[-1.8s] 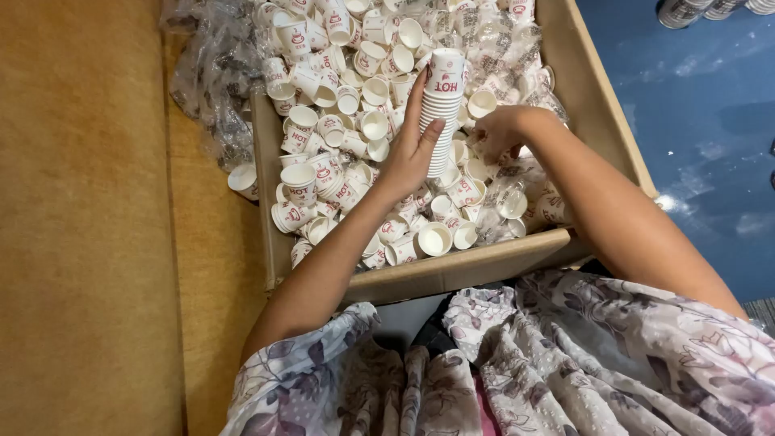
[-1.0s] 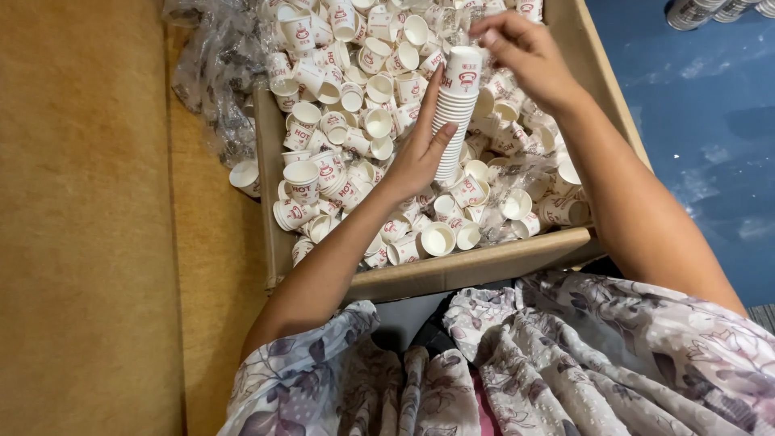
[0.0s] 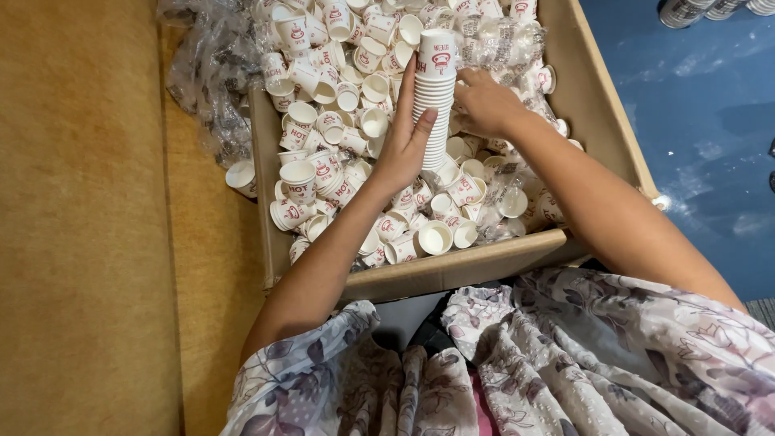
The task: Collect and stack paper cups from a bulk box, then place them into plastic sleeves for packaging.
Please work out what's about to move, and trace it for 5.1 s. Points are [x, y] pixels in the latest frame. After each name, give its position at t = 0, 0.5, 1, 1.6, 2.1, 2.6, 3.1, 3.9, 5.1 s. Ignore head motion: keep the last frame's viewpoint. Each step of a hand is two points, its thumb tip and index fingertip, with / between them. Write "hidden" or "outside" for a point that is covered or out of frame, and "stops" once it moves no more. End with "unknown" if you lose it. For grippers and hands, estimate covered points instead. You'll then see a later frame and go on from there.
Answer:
stack of white paper cups: [434, 99] [441, 108] [455, 126] [440, 101] [448, 105] [456, 111] [453, 110] [434, 78] [732, 134]
bunch of empty plastic sleeves: [211, 70] [211, 70] [211, 70] [211, 70] [211, 70] [211, 70] [211, 70] [211, 70] [233, 47]
white paper cup: hidden [490, 51] [472, 77] [446, 48] [456, 52] hidden hidden hidden hidden
white paper cup: hidden hidden hidden hidden [489, 54] [472, 60] [466, 61] hidden hidden
left hand: [434, 106]/[410, 59] [439, 112]/[423, 66] [458, 130]/[439, 76] [439, 111]/[419, 62] [442, 111]/[428, 64] [452, 120]/[440, 68] [446, 119]/[437, 70] [436, 108]/[405, 69] [277, 72]/[258, 28]
right hand: [455, 122]/[442, 86] [479, 68]/[497, 50] [478, 76]/[463, 56] [470, 148]/[462, 141] [484, 65]/[493, 37] [487, 46]/[480, 56] [486, 79]/[479, 42] [453, 145]/[426, 59] [664, 171]/[705, 158]

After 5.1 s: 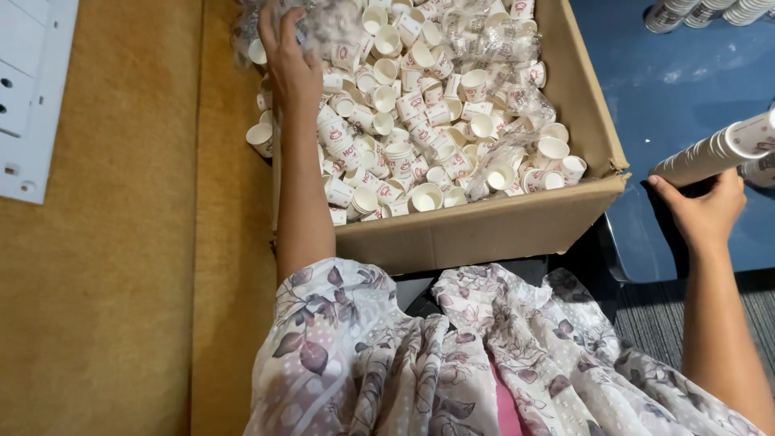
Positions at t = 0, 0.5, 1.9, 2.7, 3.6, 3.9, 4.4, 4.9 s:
stack of white paper cups: [717, 150] [721, 154] [743, 157] [743, 157] [675, 153] [718, 143] [761, 296] [751, 265]
clear printed plastic sleeve: hidden [270, 29] [695, 122] outside [663, 140] [708, 132] [748, 294] [731, 262]
bunch of empty plastic sleeves: [272, 27] hidden outside stops
left hand: [307, 56]/[297, 15] [266, 45]/[238, 25] [568, 90]/[678, 74] [713, 112]/[721, 124] [655, 176]/[657, 174] [669, 157]/[675, 164] [722, 169]/[716, 166] [744, 208]/[771, 183]
right hand: [654, 183]/[693, 173] [660, 191]/[702, 177] [770, 156]/outside outside [719, 163]/[710, 169] [749, 163]/[726, 158] outside/[753, 191] outside

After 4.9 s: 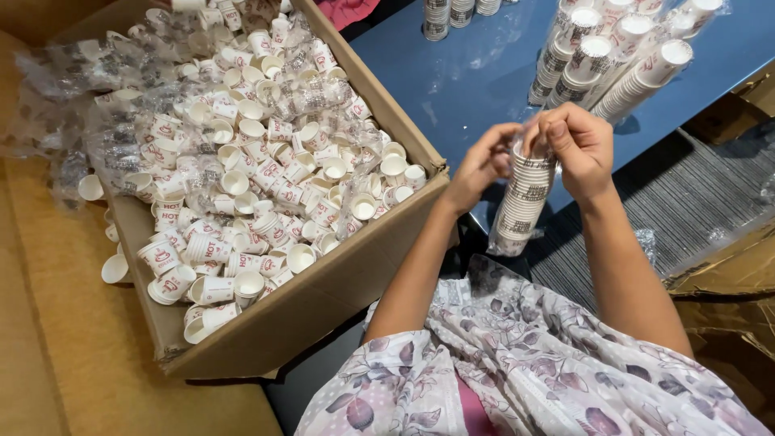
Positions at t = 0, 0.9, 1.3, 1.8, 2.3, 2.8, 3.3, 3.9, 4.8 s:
stack of white paper cups: [524, 197] [521, 158] [526, 160] [536, 168] [530, 157] [520, 160] [506, 106] [623, 121] [630, 76]
clear printed plastic sleeve: [524, 197] [521, 158] [524, 160] [534, 169] [528, 158] [519, 161] [505, 107] [622, 121] [630, 76]
left hand: [509, 156]/[522, 130] [534, 174]/[521, 130] [531, 196]/[525, 140] [529, 197]/[525, 176] [545, 170]/[537, 162] [534, 153]/[508, 99] [503, 138]/[509, 123] [549, 161]/[520, 111] [568, 149]/[522, 73]
right hand: [554, 124]/[545, 137] [527, 141]/[545, 148] [523, 143]/[550, 151] [527, 155]/[555, 152] [524, 143]/[542, 149] [526, 141]/[543, 147] [525, 173]/[540, 177] [578, 147]/[614, 134] [576, 114]/[706, 82]

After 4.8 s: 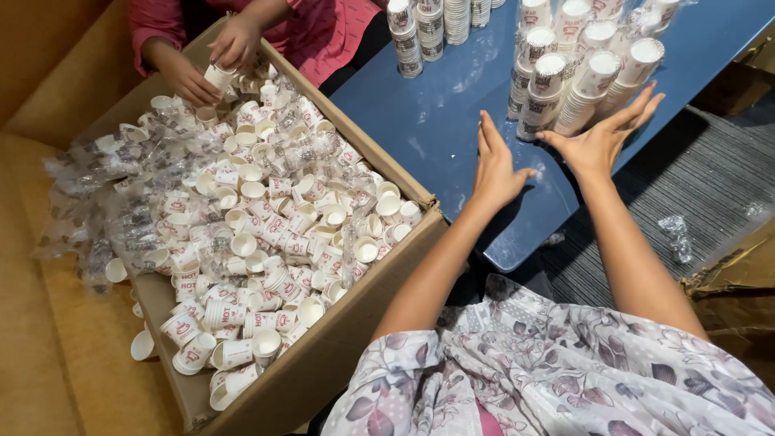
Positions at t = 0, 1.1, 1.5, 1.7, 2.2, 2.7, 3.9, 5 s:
stack of white paper cups: [584, 97] [602, 44] [577, 62] [577, 62] [577, 62] hidden hidden hidden
clear printed plastic sleeve: [584, 97] [602, 44] [577, 62] [577, 62] [577, 62] hidden hidden hidden
cluster of sleeved cup stacks: [581, 63] [580, 15] outside outside outside outside hidden hidden
large cardboard box of cups: [260, 224] [260, 224] [260, 224] [260, 224] [203, 272] [174, 300] [232, 238] [232, 238]
bunch of empty plastic sleeves: [97, 206] [97, 206] [97, 206] [97, 206] [97, 206] [97, 206] [97, 206] [31, 236]
left hand: [539, 171]/[480, 112] [562, 101]/[491, 55] [556, 144]/[499, 80] [567, 147]/[511, 75] [293, 202]/[246, 171] [195, 226]/[162, 212] [277, 223]/[259, 209] [74, 242]/[80, 243]
right hand: [544, 138]/[654, 91] [547, 115]/[637, 43] [550, 104]/[634, 71] [540, 127]/[588, 100] [287, 360]/[300, 317] [297, 401]/[307, 357] [297, 183]/[296, 175] [299, 178]/[294, 170]

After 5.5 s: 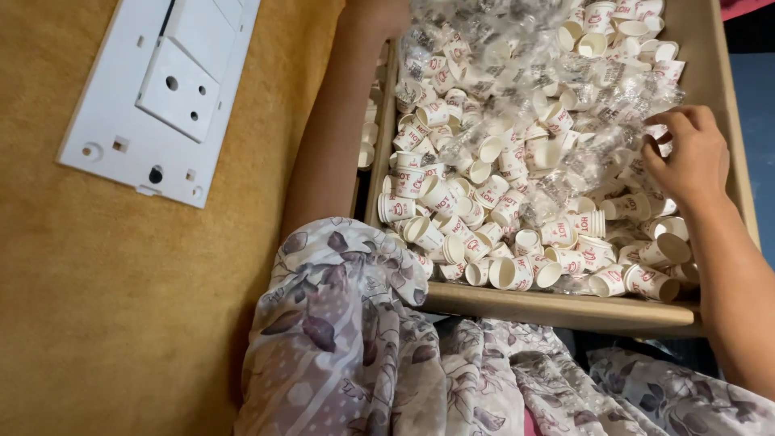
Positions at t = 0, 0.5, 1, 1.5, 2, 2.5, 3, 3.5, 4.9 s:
bunch of empty plastic sleeves: [442, 24] [478, 41] stops
white paper cup: hidden hidden hidden hidden hidden [349, 163] [381, 111] hidden hidden
flattened white paper cup: [655, 132] [643, 134] [637, 139] [645, 132] [652, 136] [642, 136] [633, 143] [638, 146] hidden
left hand: [397, 48]/[412, 10] [371, 131]/[371, 108] [368, 130]/[370, 118] [365, 111]/[364, 105] [376, 113]/[355, 125] [373, 191]/[351, 179] [401, 161]/[368, 86] [356, 110]/[353, 99] [400, 69]/[403, 46]
right hand: [650, 146]/[655, 135] [641, 147]/[646, 134] [632, 149]/[638, 136] [643, 144]/[644, 132] [652, 148]/[655, 137] [632, 146]/[637, 135] [622, 155]/[632, 140] [623, 157]/[630, 145] [609, 189]/[619, 170]

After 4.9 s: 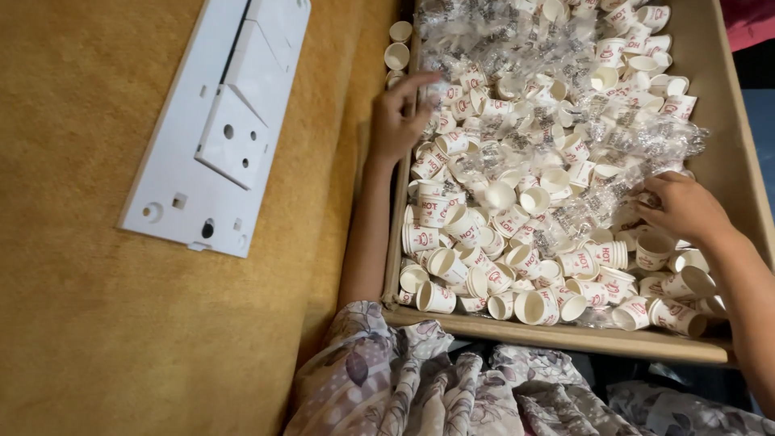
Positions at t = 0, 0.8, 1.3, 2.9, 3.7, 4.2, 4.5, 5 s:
white paper cup: hidden hidden hidden hidden hidden hidden [712, 360] [539, 161]
flattened white paper cup: hidden hidden hidden hidden hidden [600, 176] [501, 211] [557, 177]
left hand: [435, 100]/[439, 79] [393, 78]/[412, 32] [397, 77]/[427, 27] [406, 54]/[398, 55] [395, 50]/[393, 56] unknown
right hand: [636, 209]/[644, 189] [623, 215]/[626, 199] [620, 222]/[630, 210] [612, 218]/[615, 201] [625, 210]/[629, 190] [607, 185]/[611, 175] [490, 224]/[497, 198] [560, 178]/[551, 172]

